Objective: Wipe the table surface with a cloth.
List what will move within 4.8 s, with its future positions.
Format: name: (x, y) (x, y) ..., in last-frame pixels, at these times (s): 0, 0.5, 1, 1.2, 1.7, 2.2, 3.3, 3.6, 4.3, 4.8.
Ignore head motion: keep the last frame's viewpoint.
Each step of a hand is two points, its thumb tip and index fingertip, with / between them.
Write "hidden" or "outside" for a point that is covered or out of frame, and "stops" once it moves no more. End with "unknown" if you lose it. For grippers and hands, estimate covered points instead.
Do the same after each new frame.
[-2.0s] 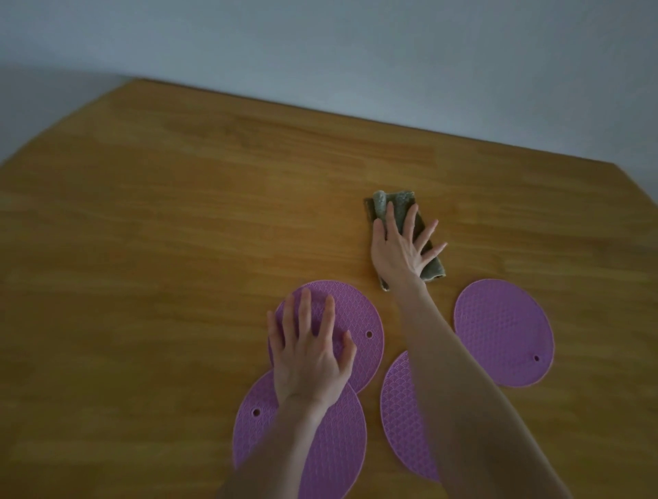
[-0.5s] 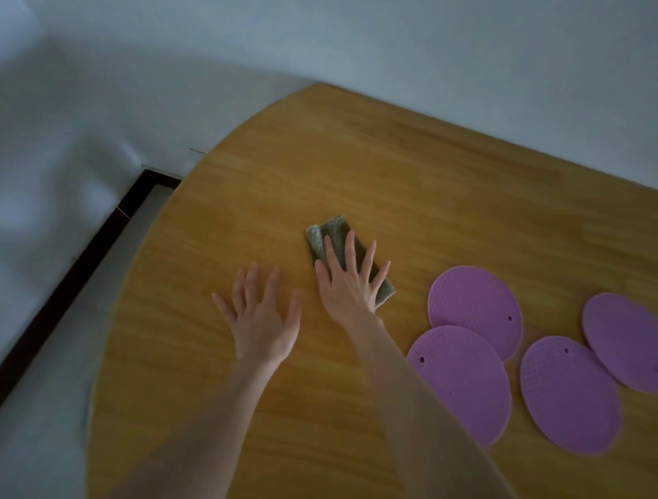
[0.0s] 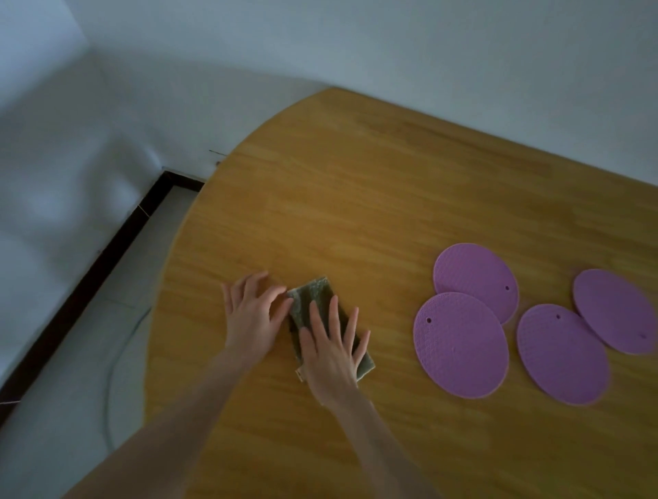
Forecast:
green cleaning cloth: (328, 333) (325, 334) (309, 245) (304, 317) (305, 358) (323, 319) (228, 301) (258, 301) (226, 382) (280, 372)
left hand: (290, 300)/(283, 295) (284, 287)/(279, 287) (278, 258)/(269, 268) (275, 380)/(279, 376) (277, 395)/(261, 368) (243, 377)/(219, 342) (234, 402)/(208, 384) (272, 426)/(238, 410) (312, 441)/(274, 430) (347, 449)/(308, 435)
right hand: (304, 325)/(312, 295) (328, 265)/(323, 264) (344, 255)/(341, 252) (340, 348)/(338, 344) (309, 349)/(313, 311) (291, 304)/(304, 272) (185, 310)/(177, 278) (219, 313)/(207, 281) (201, 424)/(168, 404) (250, 405)/(222, 375)

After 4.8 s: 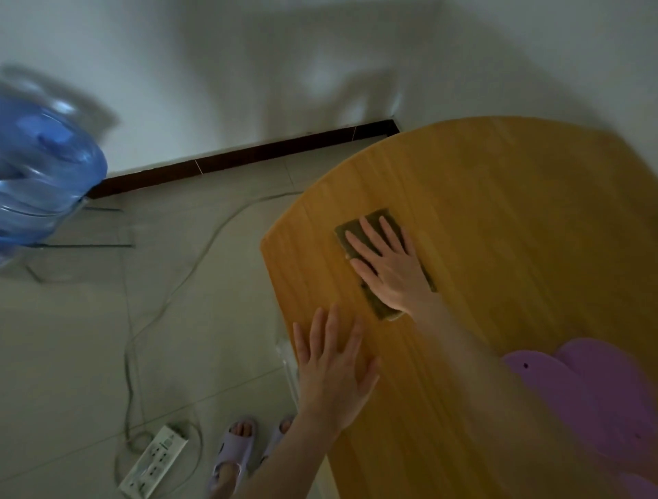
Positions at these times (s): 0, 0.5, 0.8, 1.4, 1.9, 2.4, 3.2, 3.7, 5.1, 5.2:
green cleaning cloth: (386, 264) (424, 335) (415, 379) outside outside outside outside outside outside outside
left hand: (377, 356)/(358, 322) (374, 356)/(353, 319) (369, 337)/(359, 303) (388, 380)/(388, 339) outside/(468, 472) outside outside outside outside outside
right hand: (353, 258)/(350, 229) (397, 316)/(403, 284) (396, 347)/(405, 323) (446, 469)/(469, 456) outside outside outside outside outside outside

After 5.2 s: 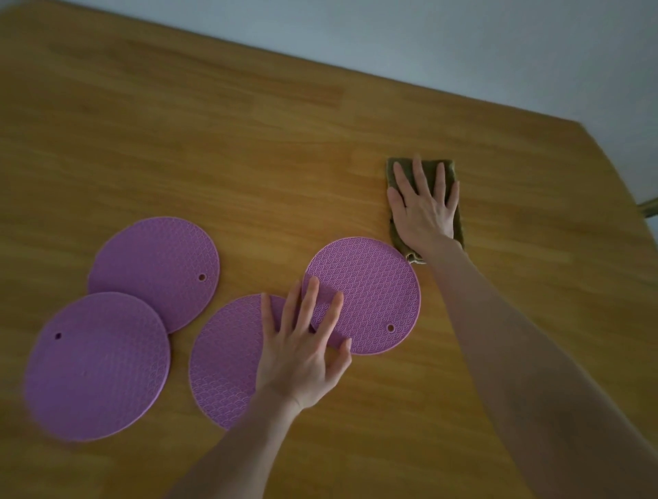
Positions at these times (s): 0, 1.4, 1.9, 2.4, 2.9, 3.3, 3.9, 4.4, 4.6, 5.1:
green cleaning cloth: (425, 209) (331, 180) (339, 182) (435, 225) (465, 273) (464, 333) (481, 409) (525, 374) (513, 322) (484, 236)
left hand: (346, 339)/(335, 294) (347, 340)/(336, 294) (345, 339)/(333, 294) (345, 338)/(336, 295) (342, 337)/(331, 294) (344, 338)/(330, 295) (351, 344)/(337, 291) (444, 363)/(427, 308) (439, 361)/(419, 316) (439, 359)/(421, 312)
right hand: (391, 187)/(398, 161) (296, 161)/(300, 135) (304, 165)/(304, 140) (409, 207)/(415, 179) (444, 254)/(456, 225) (437, 312)/(453, 280) (452, 386)/(471, 347) (493, 340)/(520, 311) (482, 295)/(498, 263) (462, 215)/(472, 189)

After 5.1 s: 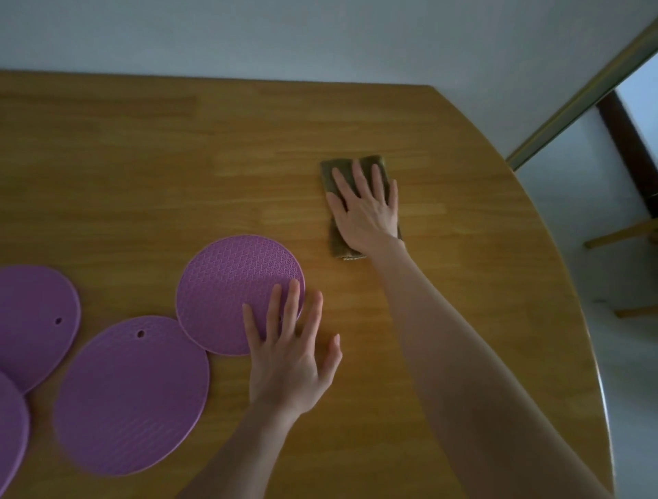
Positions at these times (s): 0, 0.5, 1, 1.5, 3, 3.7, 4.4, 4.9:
green cleaning cloth: (361, 207) (444, 338) (510, 437) outside (341, 440) outside outside outside
left hand: (335, 337)/(315, 295) (334, 335)/(313, 295) (362, 401)/(342, 343) outside/(403, 481) outside/(211, 486) outside outside outside
right hand: (332, 191)/(339, 164) (410, 322)/(422, 284) (475, 413)/(494, 370) outside/(554, 458) (299, 413)/(321, 369) outside outside outside

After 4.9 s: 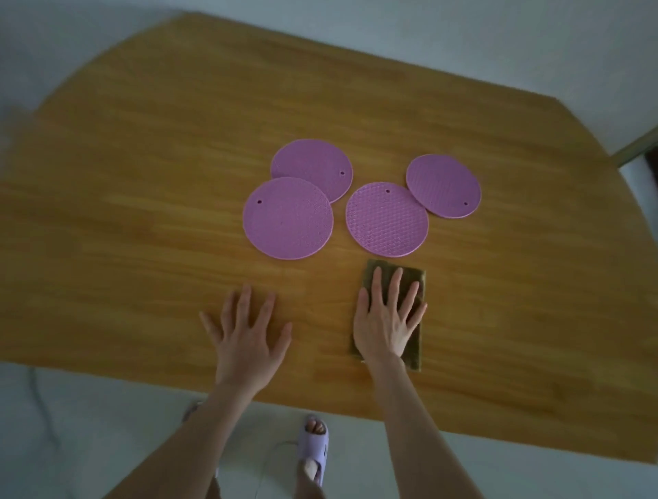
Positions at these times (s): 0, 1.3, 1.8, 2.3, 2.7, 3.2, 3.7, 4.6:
green cleaning cloth: (390, 314) (239, 310) (199, 291) (169, 279) (136, 254) (108, 218) (92, 181) (101, 133)
left hand: (288, 325)/(270, 299) (119, 293)/(117, 267) (82, 294)/(78, 267) (44, 301)/(37, 280) (47, 300)/(35, 282) (44, 300)/(33, 281) (62, 241)/(54, 226) (79, 195)/(73, 180)
right hand: (368, 290)/(385, 267) (213, 287)/(241, 266) (177, 266)/(203, 243) (143, 256)/(166, 231) (96, 242)/(113, 214) (61, 215)/(70, 189) (48, 182)/(55, 159) (63, 132)/(64, 113)

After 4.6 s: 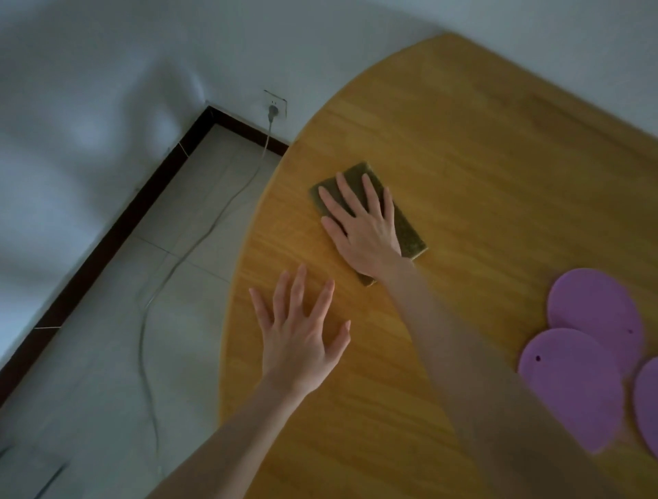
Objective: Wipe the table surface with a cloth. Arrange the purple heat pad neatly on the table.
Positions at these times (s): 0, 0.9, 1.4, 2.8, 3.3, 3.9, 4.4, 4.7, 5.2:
green cleaning cloth: (367, 222) (444, 179) (474, 224) (375, 362) (358, 417) (337, 446) (322, 441) stops
left hand: (349, 317)/(327, 279) (346, 264)/(325, 232) (348, 264)/(325, 229) (316, 443)/(291, 399) (282, 475)/(278, 423) (331, 487)/(317, 416) (518, 495)/(469, 412) (608, 460)/(545, 387) (564, 410)/(542, 362)
right hand: (328, 214)/(325, 183) (417, 152)/(427, 134) (454, 197)/(469, 180) (360, 381)/(363, 340) (332, 454)/(355, 394) (379, 479)/(420, 442) (557, 498)/(594, 472) (635, 466)/(657, 437) (614, 415)/(632, 387)

